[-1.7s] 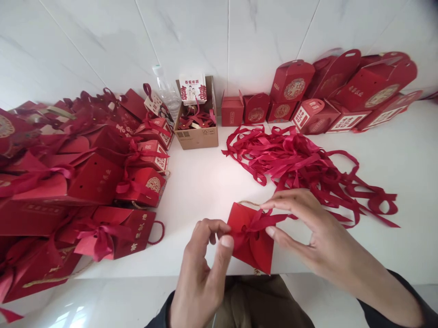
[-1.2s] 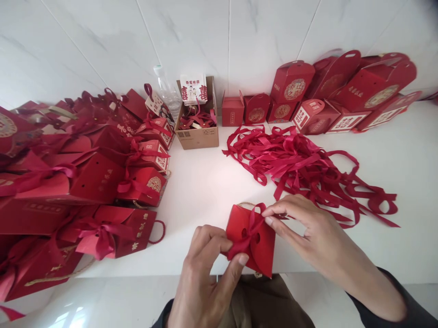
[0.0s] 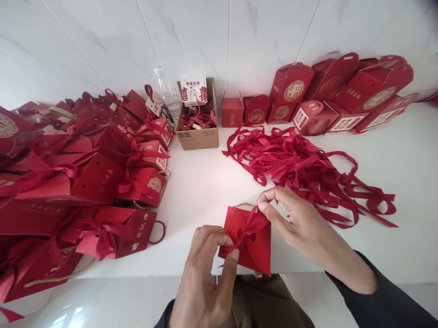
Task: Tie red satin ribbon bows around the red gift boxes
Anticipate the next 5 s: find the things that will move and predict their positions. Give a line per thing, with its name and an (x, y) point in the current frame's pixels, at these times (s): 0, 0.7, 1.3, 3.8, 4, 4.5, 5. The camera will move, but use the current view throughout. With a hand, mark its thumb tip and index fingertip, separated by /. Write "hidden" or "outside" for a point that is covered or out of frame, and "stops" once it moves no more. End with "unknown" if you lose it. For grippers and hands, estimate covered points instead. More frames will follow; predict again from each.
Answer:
red gift box with gold emblem and rope handle: (248, 240) (242, 230) (245, 236) hidden (227, 233) (7, 128) (7, 128)
red satin ribbon: (246, 235) (245, 226) (245, 234) hidden (205, 235) hidden hidden
left hand: (229, 248)/(235, 251) (224, 236)/(229, 245) (222, 233)/(227, 242) unknown
right hand: (260, 202)/(261, 209) (243, 253)/(236, 258) (251, 262)/(248, 276) unknown

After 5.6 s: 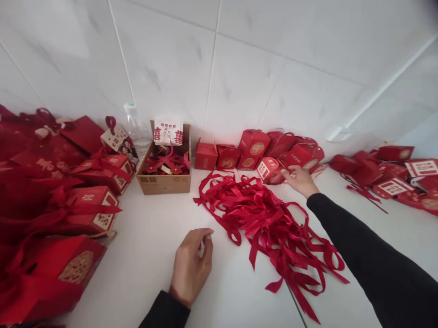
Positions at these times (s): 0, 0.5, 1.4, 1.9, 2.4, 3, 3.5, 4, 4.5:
small red gift box with pink flaps: (272, 170) (284, 168) (224, 237) (224, 235) (223, 238) (218, 311) (218, 311) (218, 311) (226, 313)
red satin ribbon: hidden hidden hidden hidden hidden (343, 280) outside outside outside
left hand: (208, 235)/(215, 233) (207, 237)/(215, 235) (232, 263)/(207, 213) (234, 260)/(209, 212) (226, 266)/(199, 217) unknown

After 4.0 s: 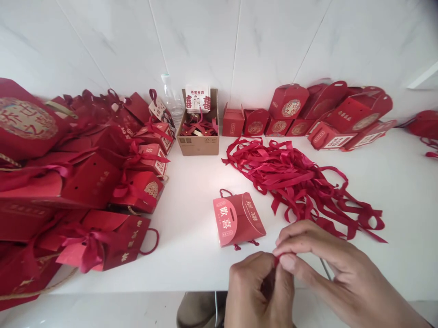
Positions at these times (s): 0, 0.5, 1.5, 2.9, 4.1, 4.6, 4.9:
small red gift box with pink flaps: (238, 219) (242, 222) (246, 229) (237, 237) (243, 230) (250, 238) (250, 238)
red satin ribbon: (276, 261) (277, 242) (274, 240) (221, 223) (242, 222) (243, 222) (248, 210)
left hand: (289, 256)/(289, 306) (239, 226)/(239, 203) (237, 220)/(244, 224) (220, 229)/(224, 217) (220, 221)/(221, 211) (215, 210)/(208, 206) (247, 208)/(238, 205)
right hand: (283, 260)/(279, 263) (264, 208)/(253, 201) (250, 210)/(240, 202) (226, 217)/(225, 224) (271, 224)/(274, 252) (283, 208)/(278, 217) (266, 206)/(264, 218)

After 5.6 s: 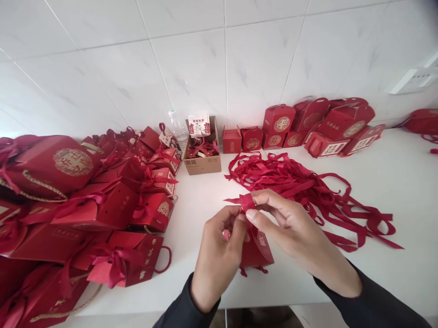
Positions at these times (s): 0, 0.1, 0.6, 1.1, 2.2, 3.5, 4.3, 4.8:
red satin ribbon: (246, 203) (240, 202) (247, 219) (248, 218) (242, 213) (236, 220) (247, 234) (249, 239)
left hand: (251, 215)/(252, 221) (262, 221)/(258, 230) (251, 222)/(250, 226) (236, 219)/(249, 221) (241, 212)/(244, 221) (241, 219)/(245, 213) (249, 259)/(231, 217) (254, 242)/(249, 218)
right hand: (247, 209)/(244, 210) (244, 213)/(239, 210) (259, 213)/(251, 219) (248, 217)/(252, 228) (247, 215)/(251, 221) (250, 215)/(248, 220) (276, 210)/(280, 227) (286, 209)/(288, 221)

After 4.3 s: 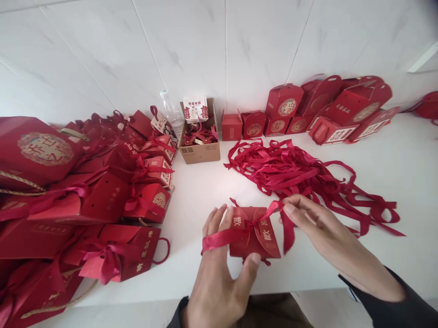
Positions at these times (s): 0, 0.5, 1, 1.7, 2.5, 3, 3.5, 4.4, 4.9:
small red gift box with pink flaps: (253, 233) (257, 232) (261, 244) stops
red satin ribbon: (249, 226) (250, 231) (252, 230) (251, 230) (251, 219) (251, 218) (257, 216) (254, 214) (254, 223)
left hand: (251, 252)/(232, 209) (256, 234)/(250, 209) (224, 226)/(231, 214) (219, 231)/(228, 227) (248, 221)/(245, 208) (243, 211)/(249, 225) (262, 211)/(262, 229) (263, 215)/(260, 221) (258, 216)/(255, 220)
right hand: (282, 201)/(284, 218) (293, 200)/(294, 212) (291, 203)/(292, 219) (278, 236)/(278, 237) (257, 213)/(253, 215) (276, 212)/(263, 214) (271, 220)/(254, 219) (269, 209)/(269, 209) (263, 218)/(259, 211)

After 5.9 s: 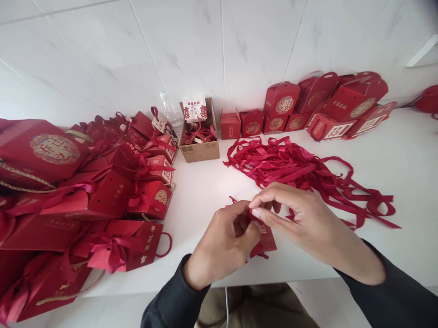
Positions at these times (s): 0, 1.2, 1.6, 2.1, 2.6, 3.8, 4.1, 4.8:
small red gift box with pink flaps: (260, 236) (260, 236) (260, 236) (260, 236) (260, 236) (260, 236) (260, 236) (243, 228)
red satin ribbon: (252, 215) (246, 209) (245, 215) (251, 222) (250, 218) (248, 224) (249, 221) (241, 215)
left hand: (262, 225)/(266, 228) (253, 208)/(254, 204) (248, 218)/(251, 204) (240, 219)/(249, 219) (238, 234)/(256, 232) (226, 234)/(225, 245) (233, 234)/(234, 234) (230, 218)/(233, 236)
right hand: (256, 205)/(253, 211) (258, 211)/(254, 215) (254, 216)/(247, 201) (250, 211)/(244, 215) (252, 206)/(254, 212) (269, 199)/(269, 202) (260, 221)/(259, 207) (248, 233)/(241, 235)

